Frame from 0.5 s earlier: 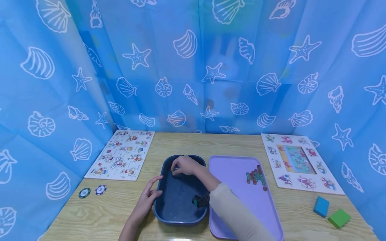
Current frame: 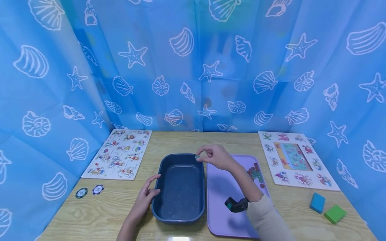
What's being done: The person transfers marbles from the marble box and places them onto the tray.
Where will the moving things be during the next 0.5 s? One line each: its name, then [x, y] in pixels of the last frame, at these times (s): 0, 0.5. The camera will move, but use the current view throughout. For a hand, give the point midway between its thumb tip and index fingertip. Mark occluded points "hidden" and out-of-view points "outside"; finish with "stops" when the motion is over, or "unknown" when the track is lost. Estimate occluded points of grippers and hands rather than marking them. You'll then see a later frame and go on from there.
green glass marble: [197, 157] [225, 171]
right hand: [200, 156] [226, 169]

